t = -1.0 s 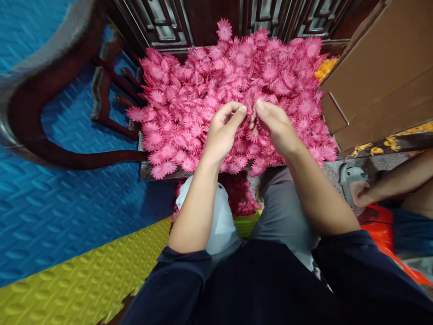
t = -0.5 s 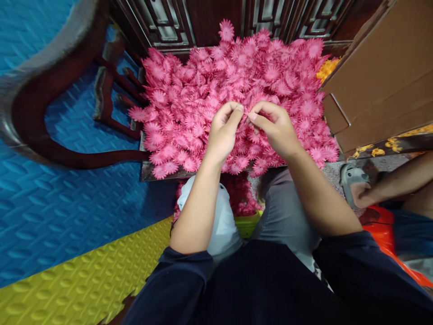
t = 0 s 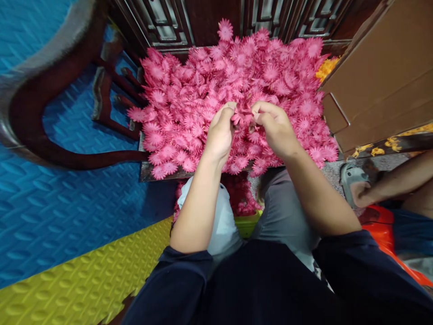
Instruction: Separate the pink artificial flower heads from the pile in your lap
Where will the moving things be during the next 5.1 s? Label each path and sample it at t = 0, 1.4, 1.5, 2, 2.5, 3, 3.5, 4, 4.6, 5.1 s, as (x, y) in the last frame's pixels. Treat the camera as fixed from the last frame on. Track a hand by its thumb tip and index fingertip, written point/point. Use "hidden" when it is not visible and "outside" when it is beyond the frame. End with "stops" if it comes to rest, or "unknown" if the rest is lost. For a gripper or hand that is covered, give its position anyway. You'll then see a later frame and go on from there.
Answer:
stack of pink flower heads: (242, 115) (249, 112) (249, 113) (249, 111) (253, 109) (254, 109) (254, 106) (299, 100) (248, 115) (235, 111)
bunch of pink flower heads: hidden hidden (232, 112) (231, 109) (224, 109) (224, 108) (221, 108) (141, 103) hidden hidden
right hand: (248, 105)/(252, 124) (249, 108)/(256, 119) (252, 105)/(257, 119) (246, 111)/(256, 122) (244, 108)/(253, 122) (246, 111)/(251, 117) (245, 111)/(255, 121) (296, 90)/(295, 104) (248, 107)/(255, 121) (238, 116)/(244, 125)

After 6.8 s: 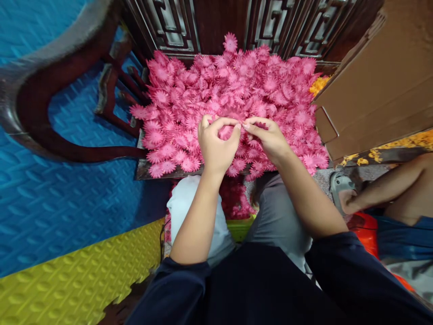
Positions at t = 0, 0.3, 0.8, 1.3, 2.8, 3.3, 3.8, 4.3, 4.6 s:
stack of pink flower heads: (240, 125) (242, 125) (240, 127) (244, 125) hidden (259, 105) (232, 124) (239, 120) (242, 122)
bunch of pink flower heads: hidden hidden hidden hidden (221, 116) (230, 121) hidden hidden hidden
left hand: (238, 126)/(240, 126) (239, 127)/(239, 127) (237, 128)/(239, 130) (248, 125)/(244, 127) (219, 116)/(219, 119) (227, 127)/(232, 124) (231, 128)/(231, 114) (239, 123)/(240, 125) (241, 122)/(240, 125)

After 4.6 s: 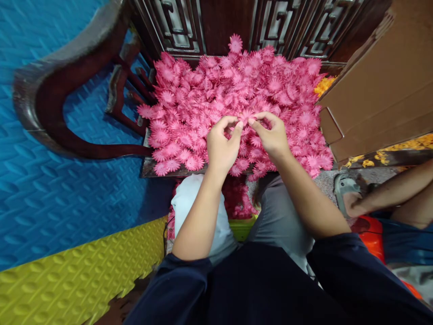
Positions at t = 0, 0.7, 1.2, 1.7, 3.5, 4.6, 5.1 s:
stack of pink flower heads: (246, 122) (249, 124) (244, 123) (246, 124) (267, 130) (250, 125) (257, 120)
right hand: (247, 118)/(249, 120) (249, 119)/(250, 117) (247, 117)/(248, 127) (246, 119)/(248, 127) (269, 104)/(256, 122) (252, 117)/(253, 126) (264, 110)/(265, 123)

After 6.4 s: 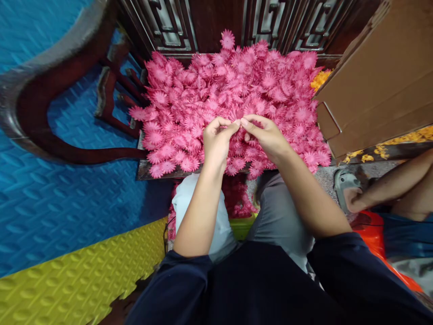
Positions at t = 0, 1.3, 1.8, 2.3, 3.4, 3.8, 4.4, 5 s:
stack of pink flower heads: (239, 120) (243, 115) (246, 119) (237, 124) (225, 129) (223, 133) (228, 121) (225, 120)
left hand: (240, 122)/(232, 130) (252, 123)/(242, 126) (242, 120)/(240, 126) (236, 116)/(233, 124) (195, 119)/(198, 120) (189, 117)/(194, 124) (217, 122)/(217, 118) (222, 125)/(217, 119)
right hand: (240, 120)/(237, 124) (247, 110)/(245, 125) (249, 110)/(242, 124) (237, 125)/(241, 129) (229, 125)/(237, 135) (228, 135)/(232, 139) (238, 115)/(239, 124) (226, 119)/(231, 124)

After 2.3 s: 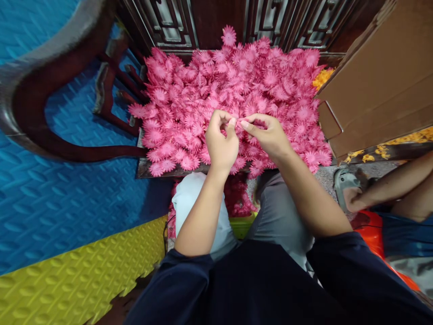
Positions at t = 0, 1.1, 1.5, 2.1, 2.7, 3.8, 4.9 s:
stack of pink flower heads: (239, 123) (226, 127) (224, 131) (229, 119) (226, 118) (242, 120) (235, 114)
left hand: (238, 115)/(234, 122) (196, 117)/(199, 118) (190, 115)/(195, 122) (218, 120)/(218, 116) (223, 123)/(218, 118) (237, 117)/(234, 106) unknown
right hand: (239, 123)/(243, 127) (230, 123)/(238, 134) (230, 133)/(234, 138) (239, 113)/(241, 122) (227, 117)/(232, 122) (246, 116)/(245, 117) (237, 115)/(244, 122)

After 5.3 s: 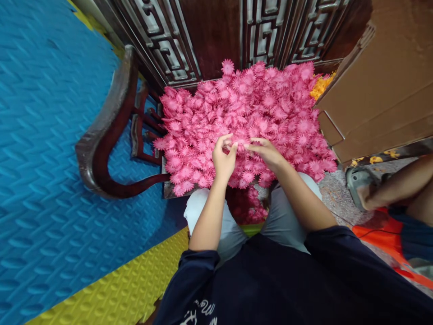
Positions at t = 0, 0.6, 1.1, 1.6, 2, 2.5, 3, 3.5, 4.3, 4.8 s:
left hand: (236, 143)/(233, 136) (230, 144)/(223, 143) (233, 143)/(227, 141) (243, 145)/(243, 144) (243, 145)/(240, 145) (240, 143)/(241, 145) (239, 143)/(241, 145) (238, 143)/(240, 146) (242, 146)/(242, 146) (234, 142)/(238, 147)

